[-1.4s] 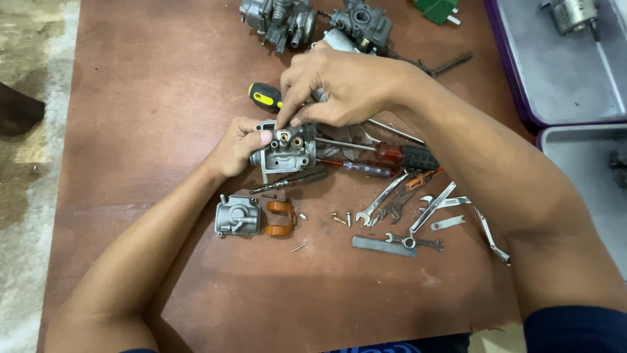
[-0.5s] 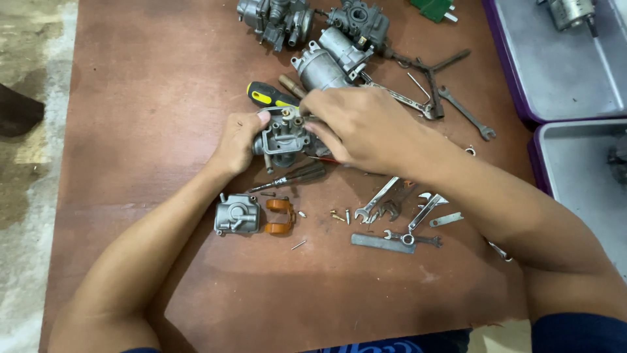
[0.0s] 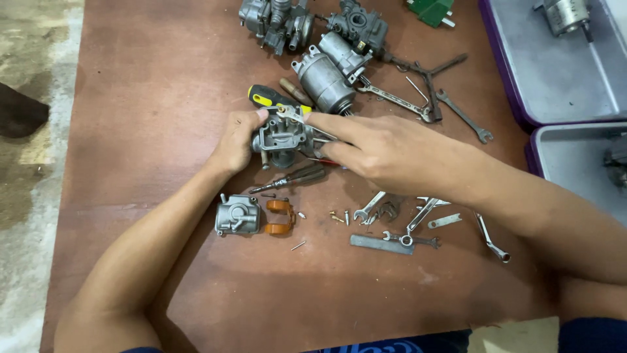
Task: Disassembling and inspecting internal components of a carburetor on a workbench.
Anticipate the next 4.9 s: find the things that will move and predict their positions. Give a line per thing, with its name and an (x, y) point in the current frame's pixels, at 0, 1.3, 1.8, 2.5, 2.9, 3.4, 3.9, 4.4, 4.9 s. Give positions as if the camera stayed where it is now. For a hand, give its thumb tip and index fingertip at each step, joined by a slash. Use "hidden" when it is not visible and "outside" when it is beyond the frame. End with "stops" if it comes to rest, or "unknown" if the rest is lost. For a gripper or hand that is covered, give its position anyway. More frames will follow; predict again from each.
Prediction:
open grey carburetor body: (282, 136) (285, 162) (284, 139) (285, 146) stops
small silver open-end wrench: (294, 117) hidden (271, 111) (277, 122) (279, 121) (282, 121) (283, 111) (298, 115) (304, 119)
left hand: (261, 114)/(269, 137) (261, 122)/(269, 126) (262, 122)/(254, 144) (264, 127)/(260, 142) (264, 124)/(252, 144) (264, 122)/(266, 140) (262, 123)/(267, 142) (259, 118)/(263, 144) (270, 124)/(266, 146)
right hand: (345, 156)/(335, 149) (216, 144)/(224, 143) (227, 69)/(230, 77) (227, 85)/(261, 84) (244, 77)/(285, 91) (281, 107)/(278, 102) (302, 151)/(273, 97) (295, 137)/(338, 116) (300, 145)/(332, 116)

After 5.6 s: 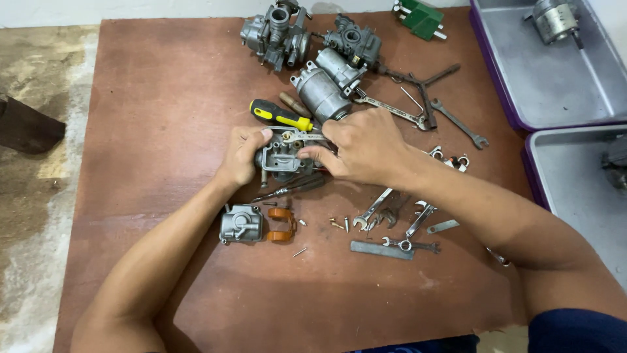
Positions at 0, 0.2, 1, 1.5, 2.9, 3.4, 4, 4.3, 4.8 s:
open grey carburetor body: (283, 157) (284, 154) (284, 150) (282, 148) (280, 156) (280, 161) (275, 164) (272, 163) (270, 163)
small silver open-end wrench: (312, 136) (314, 135) (310, 135) (303, 116) (277, 123) (273, 132) (276, 125) (281, 125) (288, 134)
right hand: (305, 156)/(342, 144) (307, 149)/(342, 148) (310, 144)/(319, 134) (314, 120)/(314, 119) (287, 123)/(272, 120) (285, 126)/(269, 131) (297, 162)/(274, 117) (296, 165)/(283, 117) (287, 159)/(303, 128)

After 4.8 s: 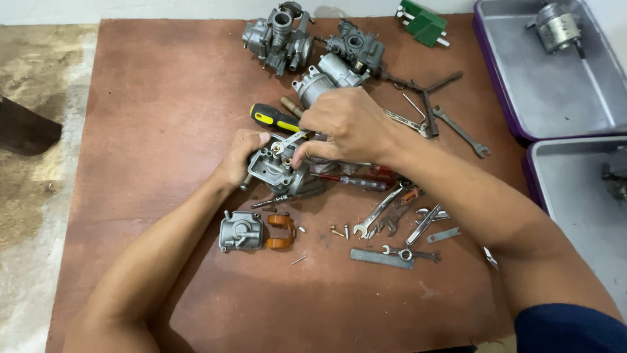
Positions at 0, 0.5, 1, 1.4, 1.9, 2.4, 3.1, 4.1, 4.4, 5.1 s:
small silver open-end wrench: (294, 138) (295, 137) (323, 135) (339, 177) (335, 185) (350, 191) stops
small brass jet: (332, 227) (332, 227) (332, 227) (332, 227) hidden hidden hidden hidden hidden (281, 147)
right hand: (291, 162)/(308, 132) (304, 133)/(311, 135) (334, 140)/(342, 133) (350, 183)/(359, 170) (348, 220)/(340, 222) (317, 156)/(312, 152) (281, 141)/(288, 134) (281, 142)/(295, 137) (272, 138)/(302, 137) (297, 139)/(297, 134)

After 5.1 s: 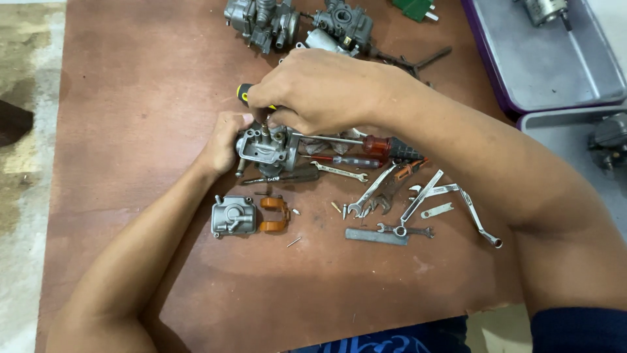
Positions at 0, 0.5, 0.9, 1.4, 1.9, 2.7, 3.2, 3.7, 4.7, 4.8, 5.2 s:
red and clear tester screwdriver: (344, 161) (344, 161) (344, 161) (342, 160) (345, 80) (290, 55) (275, 61) (265, 59) (250, 69) (253, 65) (273, 57)
right hand: (282, 119)/(281, 114) (281, 125)/(300, 122) (267, 120)/(288, 116) (361, 168)/(371, 166) (365, 88)/(362, 63) (318, 45)/(290, 28) (287, 56)/(265, 35) (278, 61)/(252, 37) (249, 77)/(229, 52) (259, 70)/(236, 47) (272, 65)/(265, 35)

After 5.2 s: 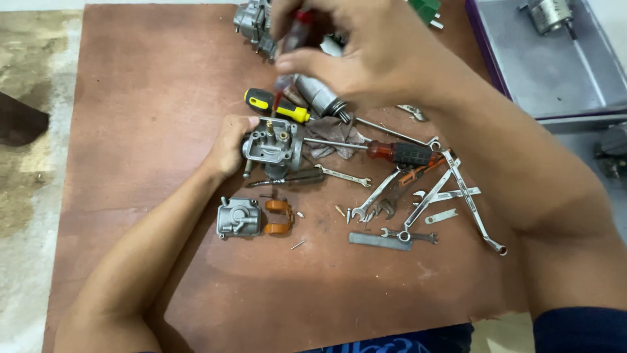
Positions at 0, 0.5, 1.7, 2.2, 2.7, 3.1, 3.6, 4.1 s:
red and clear tester screwdriver: (290, 57) (326, 121) (300, 107) (292, 114) stops
right hand: (286, 66)/(282, 37) (335, 128)/(332, 106) (304, 108)/(294, 108) (297, 112)/(298, 116) (305, 114)/(302, 114) (304, 118)/(302, 115) stops

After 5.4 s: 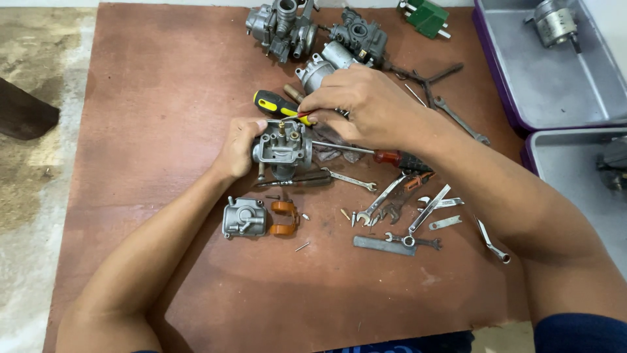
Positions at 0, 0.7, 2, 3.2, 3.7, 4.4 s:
red and clear tester screwdriver: (308, 114) (292, 119) (323, 124) (336, 134) (341, 147) (369, 142)
right hand: (317, 118)/(306, 112) (305, 116)/(298, 113) (307, 123)/(314, 127) (349, 139)/(352, 137) (349, 150)/(352, 140) (341, 209)/(345, 204)

